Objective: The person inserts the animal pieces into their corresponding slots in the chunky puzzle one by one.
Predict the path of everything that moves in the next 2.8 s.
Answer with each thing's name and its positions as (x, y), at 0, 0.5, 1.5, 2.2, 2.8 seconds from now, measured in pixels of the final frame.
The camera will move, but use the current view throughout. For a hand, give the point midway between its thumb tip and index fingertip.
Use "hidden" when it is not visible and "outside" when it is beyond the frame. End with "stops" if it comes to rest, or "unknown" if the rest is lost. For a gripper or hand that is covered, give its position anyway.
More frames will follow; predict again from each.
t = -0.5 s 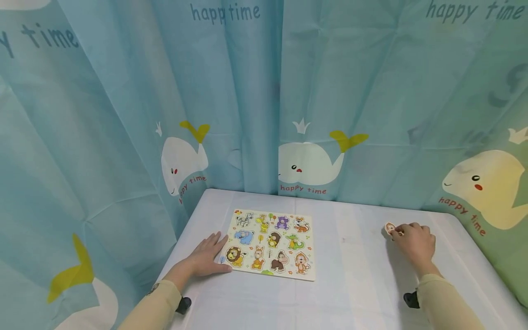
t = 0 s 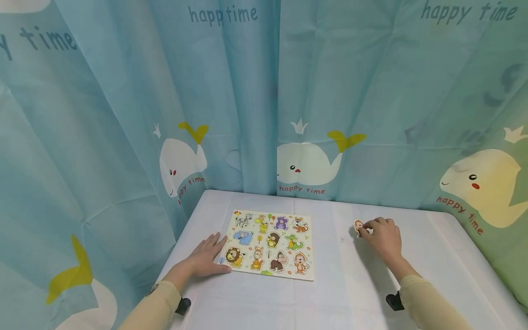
monkey puzzle piece: (360, 228) (334, 234) (303, 258) (299, 261) hidden
right hand: (364, 231) (337, 237) (305, 258) (302, 264) unknown

